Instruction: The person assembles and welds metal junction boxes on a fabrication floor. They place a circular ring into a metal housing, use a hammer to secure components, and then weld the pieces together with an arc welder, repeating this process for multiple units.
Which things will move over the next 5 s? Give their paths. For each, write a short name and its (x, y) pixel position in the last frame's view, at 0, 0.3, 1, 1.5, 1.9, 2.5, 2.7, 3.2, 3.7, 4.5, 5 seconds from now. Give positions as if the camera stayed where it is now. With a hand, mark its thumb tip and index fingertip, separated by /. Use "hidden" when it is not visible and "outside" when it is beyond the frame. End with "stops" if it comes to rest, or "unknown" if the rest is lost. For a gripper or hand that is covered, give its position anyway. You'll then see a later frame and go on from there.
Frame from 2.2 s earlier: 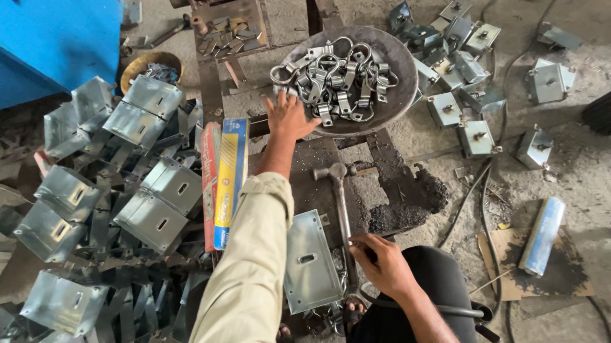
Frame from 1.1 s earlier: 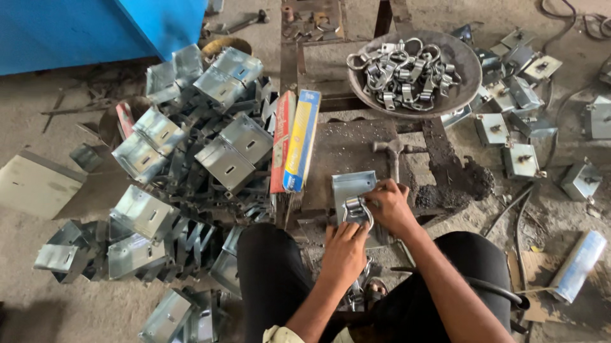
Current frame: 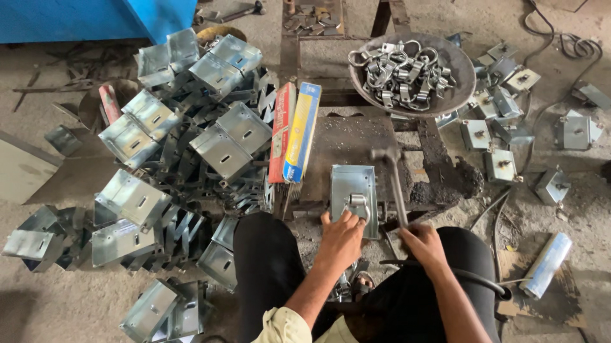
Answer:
galvanized metal junction box: (353, 198) (351, 195) (350, 196) (348, 190) (348, 155) (349, 155) (352, 153) (337, 154) (348, 166) (352, 162) (351, 162)
ball-peen hammer: (396, 189) (402, 199) (483, 284) (454, 226) (455, 253) (387, 180) (385, 184) (398, 191) (390, 183) stops
welding electrode holder with rod and cable: (503, 297) (503, 297) (503, 297) (503, 297) (503, 297) (503, 297) (503, 297) (503, 297) (503, 297) (562, 251) (423, 223)
left hand: (355, 236)/(362, 223) (361, 236)/(362, 222) (373, 243)/(369, 225) (377, 226)/(366, 220) (358, 123)/(341, 146) (360, 131)/(359, 142) (364, 130)/(363, 140) (346, 185)/(344, 194) (346, 162)/(345, 151) (346, 157)/(346, 152) (344, 157)/(343, 155)
right hand: (402, 230)/(400, 232) (399, 234)/(396, 229) (414, 247)/(419, 230) (446, 249)/(477, 222) (439, 276)/(474, 265) (386, 204)/(397, 180) (383, 200)/(391, 178) (387, 189)/(391, 170) (539, 289)/(522, 301) (603, 273)/(569, 240) (401, 239)/(437, 223)

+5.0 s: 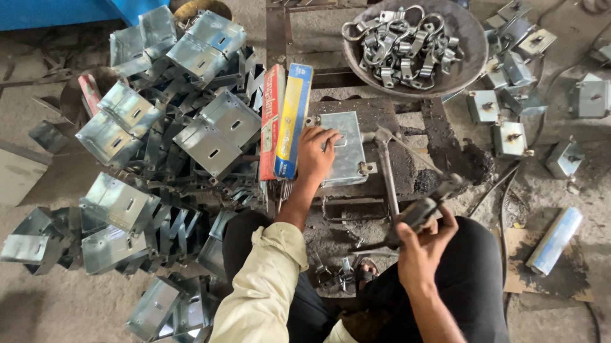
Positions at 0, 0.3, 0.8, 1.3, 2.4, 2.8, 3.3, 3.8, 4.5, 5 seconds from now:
welding electrode holder with rod and cable: (425, 210) (402, 215) (392, 213) (389, 210) (394, 206) (389, 207) (426, 210) (545, 283) (525, 284) (511, 285)
left hand: (338, 136)/(336, 134) (337, 136)/(337, 133) (337, 135)/(337, 132) (336, 135)/(337, 131) (331, 135)/(337, 132) (333, 135)/(337, 131) (334, 135)/(334, 130) (335, 137)/(332, 131) (368, 172)/(312, 159) (306, 180)/(342, 173)
right hand: (401, 225)/(440, 206) (375, 229)/(419, 210) (369, 230)/(412, 208) (367, 229)/(409, 205) (370, 227)/(409, 203) (364, 229)/(405, 204) (408, 229)/(444, 211) (574, 292)/(546, 275) (467, 229)/(465, 223) (411, 238)/(413, 226)

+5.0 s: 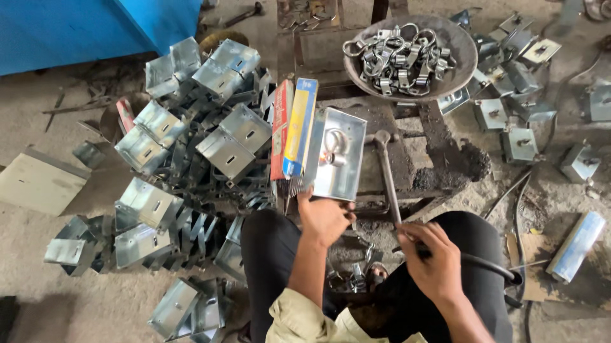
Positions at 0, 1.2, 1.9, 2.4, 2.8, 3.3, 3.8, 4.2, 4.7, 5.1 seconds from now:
galvanized metal junction box: (336, 154) (355, 162) stops
welding electrode holder with rod and cable: (516, 283) (516, 283) (567, 225) (407, 189) (420, 209) (407, 210) (410, 209) (411, 208) (415, 207) (417, 206)
left hand: (307, 184)/(342, 178) (335, 202)/(314, 149) (331, 206)/(324, 191) (363, 263)/(359, 252) (355, 266)/(357, 246) (362, 269)/(358, 250) (362, 269)/(358, 251) stops
right hand: (403, 233)/(405, 221) (577, 288)/(574, 302) (602, 233)/(579, 212) (388, 203)/(424, 177) (395, 228)/(438, 206) (386, 228)/(424, 203) (389, 228)/(425, 205) (390, 228)/(426, 204) (398, 227)/(428, 203) (400, 224)/(427, 200)

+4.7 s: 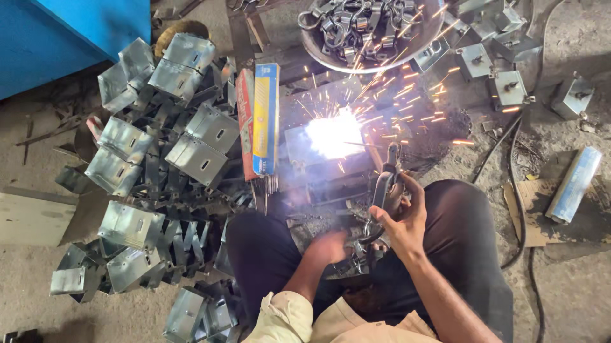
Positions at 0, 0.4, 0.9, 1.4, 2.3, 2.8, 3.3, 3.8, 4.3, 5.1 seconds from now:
galvanized metal junction box: (323, 145) (323, 145) (323, 145) (323, 145) (323, 145) (323, 145) (323, 145) (323, 145) (323, 145) (326, 159)
welding electrode holder with rod and cable: (387, 186) (389, 184) (361, 202) (303, 215) (287, 214) (285, 214) (283, 213) (307, 216) (567, 227) hidden
left hand: (351, 253)/(347, 235) (353, 252)/(348, 236) (350, 249)/(358, 237) (344, 224)/(351, 205) (365, 234)/(363, 213) (365, 235)/(364, 213) (365, 236)/(364, 215) (361, 245)/(361, 226) (285, 189)/(275, 163) (313, 199)/(283, 158)
right hand: (372, 209)/(402, 178) (375, 206)/(400, 175) (343, 232)/(385, 189) (314, 240)/(307, 211) (313, 235)/(296, 206) (314, 238)/(296, 209) (311, 237)/(293, 207) (324, 235)/(316, 220) outside/(572, 208) (490, 214)/(482, 209)

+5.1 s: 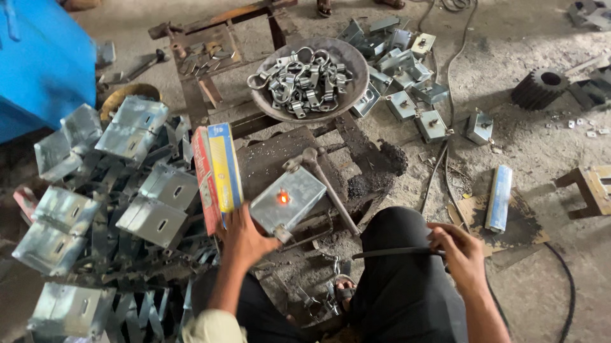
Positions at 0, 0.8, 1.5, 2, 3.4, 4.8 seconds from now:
galvanized metal junction box: (288, 200) outside hidden hidden hidden hidden
galvanized metal junction box: outside outside outside outside (280, 213) (260, 219)
left hand: (281, 241)/(245, 204) (296, 82)/(280, 70) outside outside (292, 242)/(299, 214) (239, 248)/(241, 234)
right hand: (439, 232)/(431, 228) (409, 244)/(401, 241) (303, 273)/(298, 263) (304, 332)/(301, 306) (309, 329)/(299, 303) (318, 279)/(314, 268)

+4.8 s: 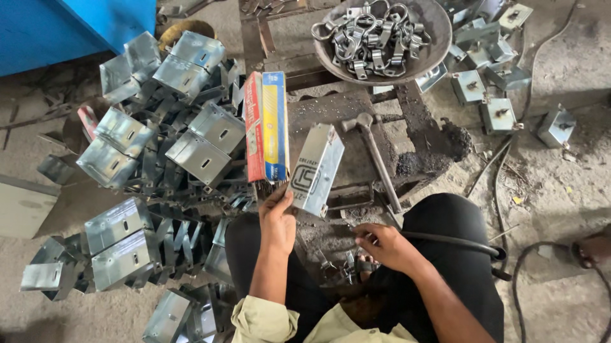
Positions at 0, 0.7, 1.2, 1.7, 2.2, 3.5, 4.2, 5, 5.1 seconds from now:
galvanized metal junction box: (316, 170) (329, 157) (340, 176) (337, 179) (332, 179) (327, 180) (336, 171) (337, 184) (339, 190)
left hand: (290, 194)/(292, 182) (345, 199)/(346, 183) (345, 217)/(350, 212) (347, 218)/(344, 208) (287, 189)/(286, 181) (312, 200)/(299, 187) (322, 199)/(309, 173) (324, 202)/(309, 178) (323, 201)/(307, 179)
right hand: (358, 241)/(355, 230) (366, 235)/(363, 227) (540, 288)/(533, 276) (596, 289)/(572, 281) outside/(587, 284) (506, 287)/(502, 304) (487, 262)/(487, 259) (395, 153)/(390, 145) (400, 110)/(400, 99)

